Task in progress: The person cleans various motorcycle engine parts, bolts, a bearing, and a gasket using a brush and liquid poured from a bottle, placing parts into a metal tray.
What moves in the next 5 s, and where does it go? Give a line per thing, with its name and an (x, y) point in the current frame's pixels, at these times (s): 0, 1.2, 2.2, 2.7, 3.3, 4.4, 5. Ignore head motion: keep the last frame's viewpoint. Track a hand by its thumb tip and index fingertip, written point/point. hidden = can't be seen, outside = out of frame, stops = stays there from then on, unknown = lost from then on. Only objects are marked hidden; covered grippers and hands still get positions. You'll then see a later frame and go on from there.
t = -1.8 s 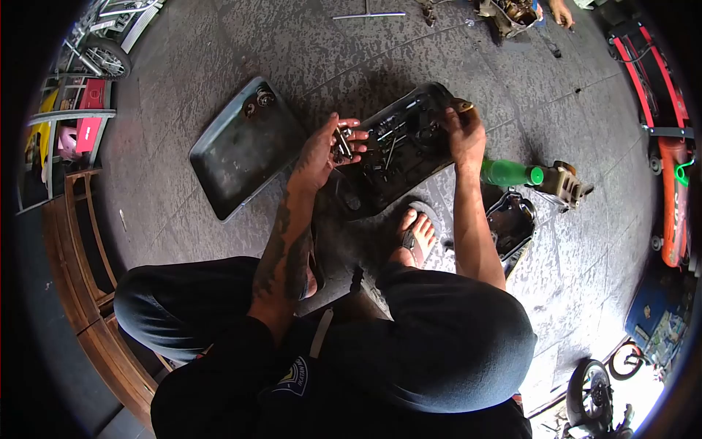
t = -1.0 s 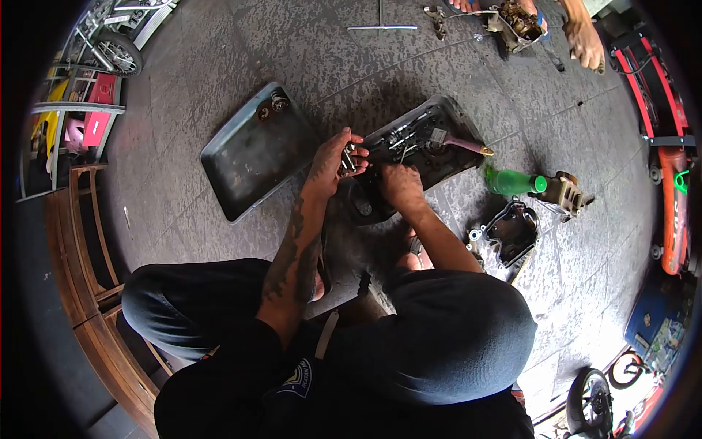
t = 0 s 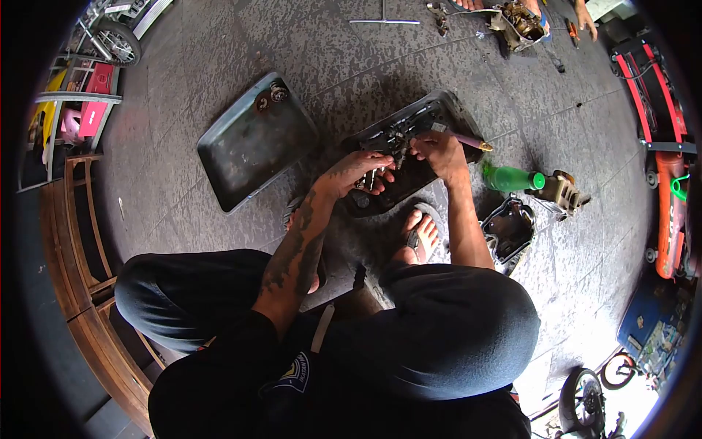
paintbrush with purple handle: (458, 137) (455, 130) (444, 148) (431, 145) (419, 150) (440, 145) (442, 149)
bunch of small metal engine parts and bolts: (371, 178) (371, 168) (384, 157) (392, 154) (387, 161) (385, 164) (382, 167)
left hand: (390, 159)/(393, 169) (383, 150)/(385, 154) (390, 154)/(394, 136) (400, 159)/(399, 146) (398, 156)/(401, 140) (380, 143)/(386, 144) (379, 147)/(385, 145)
right hand: (414, 142)/(415, 144) (468, 136)/(484, 131) (434, 152)/(438, 146) (423, 149)/(422, 132) (407, 151)/(403, 142) (423, 139)/(426, 134) (423, 143)/(424, 139)

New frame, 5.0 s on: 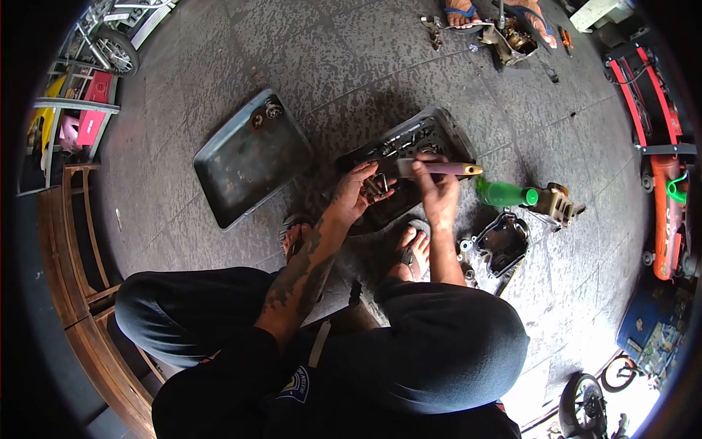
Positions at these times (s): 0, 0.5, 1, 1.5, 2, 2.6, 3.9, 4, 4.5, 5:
paintbrush with purple handle: (434, 168) (433, 167) (450, 164) (392, 161) (400, 152) (438, 140) (420, 159) (440, 156) (435, 155) (442, 161)
bunch of small metal engine parts and bolts: (376, 185) (375, 177) (379, 179) (369, 169) (373, 166) (376, 173) (371, 183) (371, 178) stops
left hand: (373, 166)/(379, 163) (368, 158)/(376, 158) (368, 157)/(381, 161) (348, 148)/(370, 148) (352, 148)/(372, 140) (357, 154)/(379, 149) (364, 161)/(376, 158) (362, 160)/(373, 156) (366, 163)/(378, 162) (357, 155)/(365, 157)
right hand: (415, 163)/(417, 158) (413, 167)/(419, 163) (438, 155)/(438, 155) (389, 170)/(392, 163) (392, 167)/(393, 155) (421, 135)/(428, 139) (411, 155)/(413, 152) (424, 154)/(430, 153) (420, 149)/(422, 149) (456, 177)/(474, 163)

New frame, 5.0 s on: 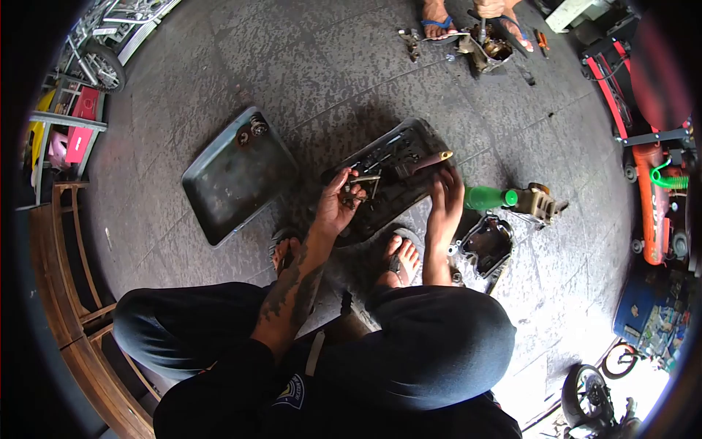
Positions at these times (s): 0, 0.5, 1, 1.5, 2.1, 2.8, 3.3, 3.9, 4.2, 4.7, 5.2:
green plastic bottle: (488, 198) (483, 193) (435, 224) (421, 206) (419, 211) (419, 218) (422, 214) (422, 209) (423, 210) (420, 214) (428, 220)
bunch of small metal engine parts and bolts: (352, 191) (360, 193) (367, 188) stops
left hand: (340, 169)/(348, 170) (348, 173)/(361, 174) (357, 168)/(368, 172) (356, 168)/(376, 168) (347, 166)/(374, 167) (357, 166)/(373, 169) (360, 170)/(370, 170) (355, 170)/(375, 172) (349, 168)/(376, 170) (348, 168)/(377, 171) (346, 168)/(369, 168)
right hand: (437, 184)/(454, 170) (465, 195)/(496, 194) (447, 251)/(451, 208) (442, 235)/(443, 194) (441, 239)/(441, 195) (443, 245)/(445, 204) (443, 241)/(445, 200) (445, 237)/(445, 194) (445, 236)/(446, 194) (441, 240)/(441, 195) (451, 246)/(452, 207)

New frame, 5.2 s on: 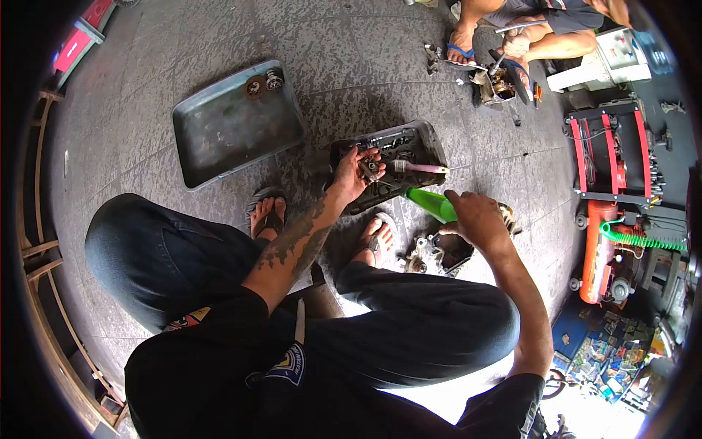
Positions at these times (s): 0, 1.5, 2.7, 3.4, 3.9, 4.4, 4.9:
left hand: (355, 144)/(376, 151) (368, 154)/(376, 155) (381, 173)/(377, 165) (381, 169)/(377, 166) (386, 171)/(381, 164) (384, 168)/(378, 162) (384, 163)/(379, 158)
right hand: (444, 230)/(452, 199) (443, 229)/(450, 194) (422, 220)/(443, 203) (422, 227)/(441, 208) (426, 225)/(439, 198) (432, 216)/(443, 185) (428, 221)/(439, 194)

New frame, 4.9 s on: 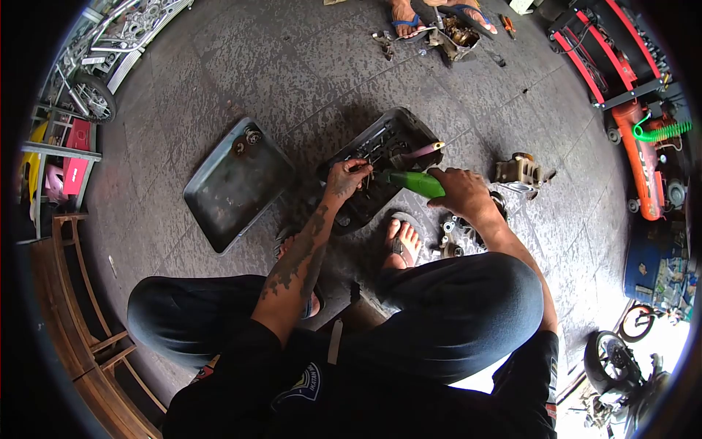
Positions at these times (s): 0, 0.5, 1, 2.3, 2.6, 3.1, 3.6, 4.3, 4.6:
green plastic bottle: (420, 183) (416, 198) (448, 173) (445, 179) stops
left hand: (372, 166)/(368, 163) (370, 160)/(368, 160) (375, 166)/(375, 168) (374, 183)/(374, 176) (345, 162)/(361, 163) (351, 175)/(360, 165) (360, 180)/(365, 167) (350, 165)/(359, 155) (360, 165)/(367, 161)
right hand: (432, 206)/(433, 174) (425, 222)/(431, 193) (435, 181)/(461, 170) (380, 176)/(383, 169) (388, 164)/(393, 161) (379, 170)/(383, 165) (381, 173)/(385, 169) (386, 166)/(385, 171) (388, 166)/(386, 170)

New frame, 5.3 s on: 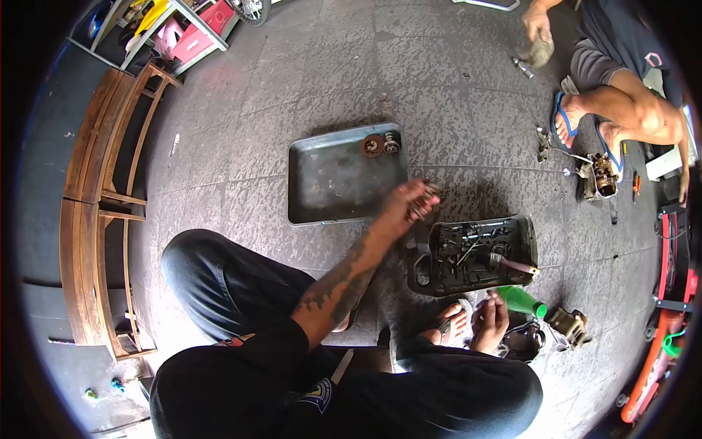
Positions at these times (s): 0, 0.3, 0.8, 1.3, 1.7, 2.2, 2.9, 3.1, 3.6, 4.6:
bunch of small metal engine parts and bolts: (422, 202) (384, 175) (389, 165) (385, 164) (389, 163) (391, 170) stops
thin metal pin: (484, 302) (478, 329) (473, 330) (470, 331) (470, 332) (469, 332) (467, 331) (467, 326) (482, 337) (488, 332)
left hand: (422, 185)/(428, 188) (382, 162)/(384, 164) (387, 156)/(387, 163) (380, 165)/(376, 166) (391, 166)/(386, 167) (385, 171)/(382, 162) (393, 178)/(385, 176) (391, 170)/(386, 170) (442, 148)/(431, 139) (427, 298)/(446, 280)
right hand: (493, 299)/(490, 293) (483, 329)/(480, 321) (475, 329)/(474, 322) (475, 329)/(473, 322) (474, 329)/(472, 323) (473, 330)/(470, 323) (473, 328)/(469, 321) (471, 329)/(468, 321) (488, 336)/(485, 329) (495, 331)/(491, 324)

